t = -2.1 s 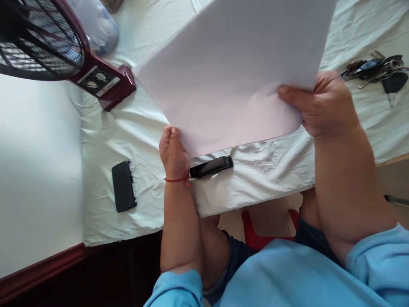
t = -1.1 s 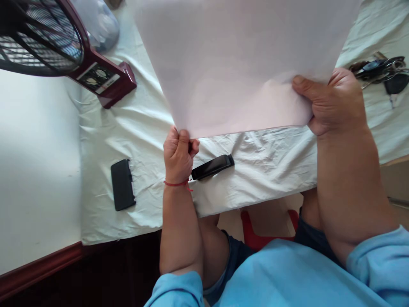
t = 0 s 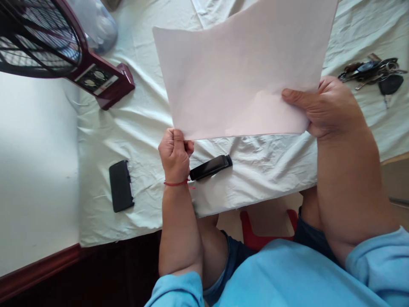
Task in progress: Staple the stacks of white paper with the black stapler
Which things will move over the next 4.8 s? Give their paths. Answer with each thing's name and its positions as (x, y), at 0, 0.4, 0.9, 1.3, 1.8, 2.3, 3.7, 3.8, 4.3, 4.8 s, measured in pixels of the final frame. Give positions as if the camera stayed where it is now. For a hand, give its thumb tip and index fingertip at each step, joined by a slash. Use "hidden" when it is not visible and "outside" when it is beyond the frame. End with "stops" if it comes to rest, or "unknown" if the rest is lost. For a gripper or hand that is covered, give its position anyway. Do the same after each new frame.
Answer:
stack of white paper: (246, 77) (251, 75) (258, 89) (269, 101) (272, 100) (268, 95) (248, 79) (248, 79) (241, 88) (241, 88)
left hand: (181, 122)/(181, 138) (187, 124)/(184, 136) (206, 147)/(204, 153) (207, 149)/(206, 151) (211, 170)/(210, 156) (215, 169)/(215, 156) (198, 138)/(188, 154) (192, 135)/(188, 152) (180, 133)/(182, 145) (178, 132)/(177, 149)
right hand: (274, 94)/(283, 85) (277, 95)/(284, 85) (283, 105)/(284, 104) (292, 109)/(295, 111) (297, 109)/(300, 108) (295, 101)/(295, 101) (281, 84)/(282, 84) (280, 83)/(282, 83) (272, 89)/(276, 90) (272, 90)/(273, 90)

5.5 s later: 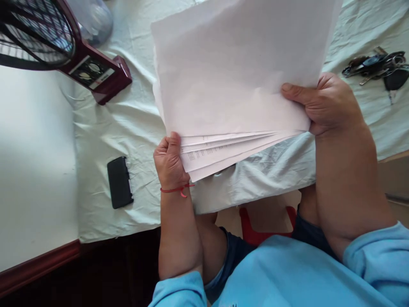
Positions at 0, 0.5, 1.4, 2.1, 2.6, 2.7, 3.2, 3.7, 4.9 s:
stack of white paper: (242, 77) (230, 68) (228, 81) (224, 89) (238, 99) (235, 94) (236, 66) (238, 68) (258, 80)
right hand: (277, 84)/(278, 83) (279, 88)/(274, 81) (265, 105)/(268, 95) (265, 110)/(271, 95) (262, 119)/(269, 101) (262, 116)/(267, 99) (275, 87)/(281, 84) (274, 91)/(280, 83) (282, 96)/(283, 93)

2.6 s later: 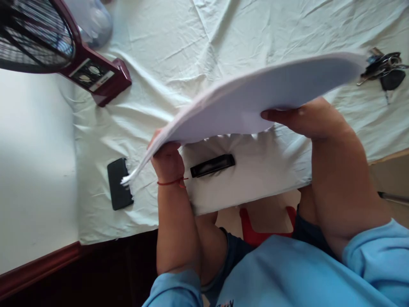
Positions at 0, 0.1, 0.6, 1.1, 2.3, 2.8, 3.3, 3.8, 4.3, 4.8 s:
stack of white paper: (236, 101) (234, 95) (234, 68) (237, 70) (257, 82) (268, 88) (278, 92) (285, 91) (282, 86) (279, 83)
left hand: (176, 134)/(173, 142) (176, 133)/(171, 144) (170, 123)/(181, 128) (172, 122)/(185, 136) (210, 142)/(203, 142) (215, 150)/(209, 148) (214, 148)/(211, 146) (216, 163)/(214, 153) (218, 166)/(215, 157) (219, 162)/(217, 157)
right hand: (261, 119)/(268, 102) (260, 117)/(265, 100) (272, 89)/(279, 85) (272, 92)/(278, 84) (280, 97)/(281, 94) (292, 101)/(293, 100) (305, 100)/(306, 102) (313, 99)/(314, 99) (310, 97)/(311, 98) (307, 97)/(309, 96)

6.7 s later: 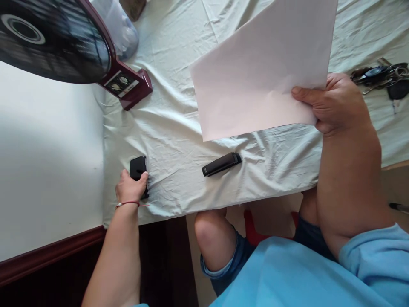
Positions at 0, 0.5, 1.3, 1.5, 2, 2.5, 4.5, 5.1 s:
stack of white paper: (264, 73) (263, 74) (244, 99) (247, 92) (252, 81) (244, 87) (224, 96) (239, 86)
left hand: (150, 174)/(134, 173) (182, 132)/(183, 134) (200, 132)/(196, 142) (207, 134)/(198, 143) (207, 134)/(196, 145) (191, 134)/(188, 141) (183, 135)/(177, 145) (189, 130)/(189, 143)
right hand: (283, 93)/(289, 87) (284, 94)/(289, 87) (275, 97)/(272, 99) unknown

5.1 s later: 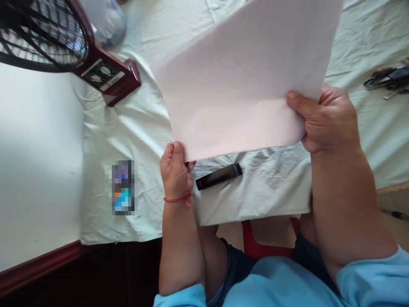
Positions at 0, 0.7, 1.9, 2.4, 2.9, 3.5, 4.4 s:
stack of white paper: (244, 85) (237, 81) (265, 82) (265, 95) (259, 96) (263, 97) (252, 84)
black stapler: (219, 177) (219, 177) (199, 161) (189, 160) (191, 158) (197, 158) (208, 168)
left hand: (182, 135)/(183, 148) (190, 141)/(186, 148) (195, 167)/(199, 156) (184, 168)/(189, 154) (188, 166)/(193, 152) (199, 153)/(200, 150) (193, 147)/(188, 161)
right hand: (280, 95)/(290, 87) (283, 93)/(292, 84) (291, 96)/(304, 89) (293, 102)/(299, 96) (291, 103)/(297, 100) (293, 103)/(297, 99) (289, 95)/(298, 90)

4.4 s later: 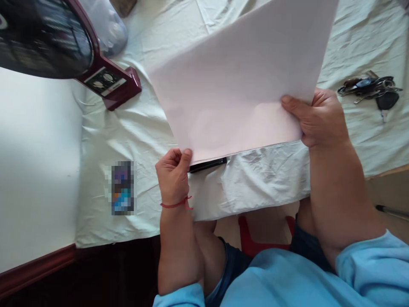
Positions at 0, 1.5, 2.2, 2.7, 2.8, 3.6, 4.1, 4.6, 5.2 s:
stack of white paper: (244, 90) (241, 93) (245, 89) (242, 90) (236, 97) (211, 58) (219, 99) (227, 107) (234, 69)
left hand: (193, 145)/(188, 160) (175, 141)/(178, 156) (189, 147)/(183, 155) (166, 141)/(176, 150) (176, 142)/(175, 153) (166, 132)/(153, 140) (174, 127)/(173, 132) (178, 136)/(169, 136) (177, 124)/(185, 141)
right hand: (276, 99)/(284, 95) (273, 102)/(282, 100) (277, 98)/(284, 96) (273, 102)/(281, 100) (271, 104)/(277, 102) (271, 100)/(278, 95) (262, 114)/(271, 112) (263, 116)/(271, 111) (276, 101)/(282, 95)

